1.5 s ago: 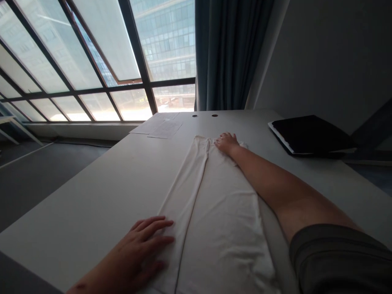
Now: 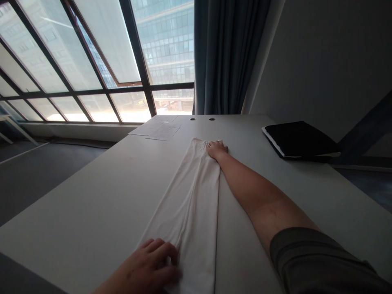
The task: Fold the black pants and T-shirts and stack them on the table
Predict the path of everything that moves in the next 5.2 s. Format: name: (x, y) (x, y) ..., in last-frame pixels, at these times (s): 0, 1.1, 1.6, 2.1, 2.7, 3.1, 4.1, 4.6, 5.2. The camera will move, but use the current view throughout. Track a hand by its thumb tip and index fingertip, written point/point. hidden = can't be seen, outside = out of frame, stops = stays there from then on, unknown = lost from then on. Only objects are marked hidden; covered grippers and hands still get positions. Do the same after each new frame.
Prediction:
white T-shirt: (193, 204) (204, 205) (203, 206) (208, 213) (209, 192) (210, 192) (208, 229) (205, 218) (207, 213)
left hand: (175, 287)/(178, 278) (178, 265)/(198, 264) (160, 269)/(172, 270) (164, 275)/(182, 275) (184, 201)/(183, 196) (185, 196)/(187, 189) (186, 213)/(192, 199) (194, 153)/(190, 149) (193, 146)/(192, 140)
right hand: (208, 142)/(210, 142) (246, 240)/(223, 233) (238, 268)/(223, 256) outside (233, 204)/(231, 200) (231, 205)/(225, 196) (223, 216)/(218, 197) (218, 153)/(223, 150) (222, 144)/(223, 141)

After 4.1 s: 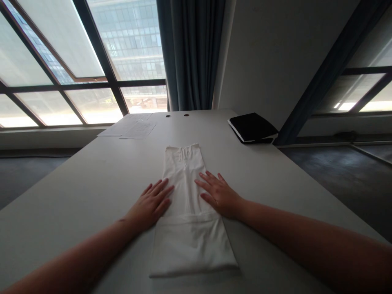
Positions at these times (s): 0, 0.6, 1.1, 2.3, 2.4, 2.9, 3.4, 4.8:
white T-shirt: (188, 208) (187, 204) (187, 198) (192, 210) (192, 210) (189, 206) (189, 202) (193, 200)
left hand: (168, 200)/(173, 188) (171, 148)/(167, 144) (170, 141)/(168, 135) (176, 174)/(173, 162) (176, 177)/(173, 165) (169, 262)/(180, 231) (173, 241)/(189, 232) (166, 179)/(164, 181)
right hand: (199, 195)/(194, 181) (193, 145)/(197, 142) (195, 137)/(196, 134) (200, 174)/(197, 161) (200, 174)/(197, 162) (219, 254)/(208, 236) (213, 225)/(202, 222) (204, 174)/(204, 175)

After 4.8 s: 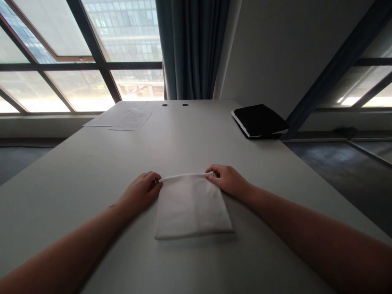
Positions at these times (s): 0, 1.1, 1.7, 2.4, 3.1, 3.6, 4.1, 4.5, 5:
white T-shirt: (193, 206) (202, 205) (200, 204) (194, 203) (228, 151) (253, 91) (260, 107) (264, 118) (264, 118)
left hand: (162, 182)/(159, 183) (198, 194)/(195, 173) (196, 184)/(196, 171) (188, 171)/(188, 175) (179, 170)/(177, 177) (179, 173)/(177, 177) stops
right hand: (206, 176)/(206, 176) (208, 182)/(206, 170) (211, 179)/(212, 172) (205, 193)/(194, 175) (233, 136)/(217, 129) (258, 100)/(274, 88) unknown

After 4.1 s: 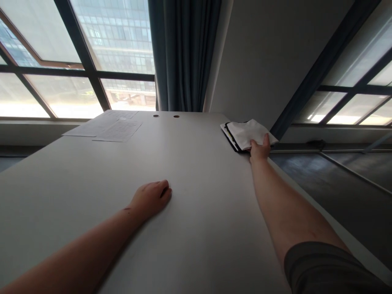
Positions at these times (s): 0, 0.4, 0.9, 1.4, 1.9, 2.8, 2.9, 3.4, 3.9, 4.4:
white T-shirt: (246, 124) (250, 133) stops
left hand: (169, 189)/(166, 194) (169, 189)/(165, 194) (169, 191)/(165, 194) (163, 176)/(164, 172) (165, 179)/(169, 170) stops

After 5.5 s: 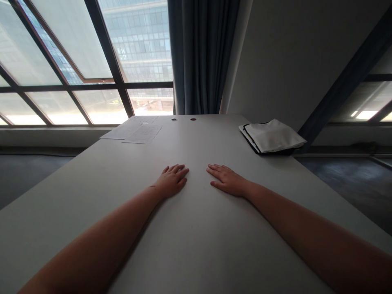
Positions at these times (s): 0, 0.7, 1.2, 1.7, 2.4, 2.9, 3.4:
left hand: (185, 179)/(189, 170) (176, 170)/(177, 162) (159, 148)/(153, 147) (158, 149)/(154, 146) (163, 176)/(162, 168) (160, 216)/(162, 199) (160, 215)/(164, 201)

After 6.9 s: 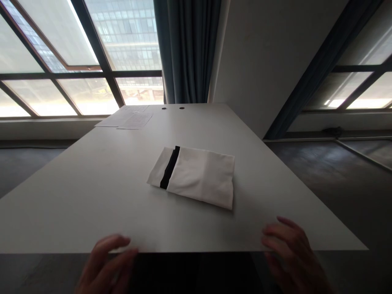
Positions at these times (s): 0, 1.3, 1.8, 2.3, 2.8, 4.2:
folded black and white clothes stack: (170, 168) (176, 185) (171, 181) stops
left hand: (123, 256)/(137, 250) (177, 157)/(181, 151) (177, 157)/(181, 151) (175, 158)/(179, 152) (175, 158)/(179, 151) (181, 166)/(186, 160)
right hand: (269, 249)/(261, 246) (215, 155)/(212, 155) stops

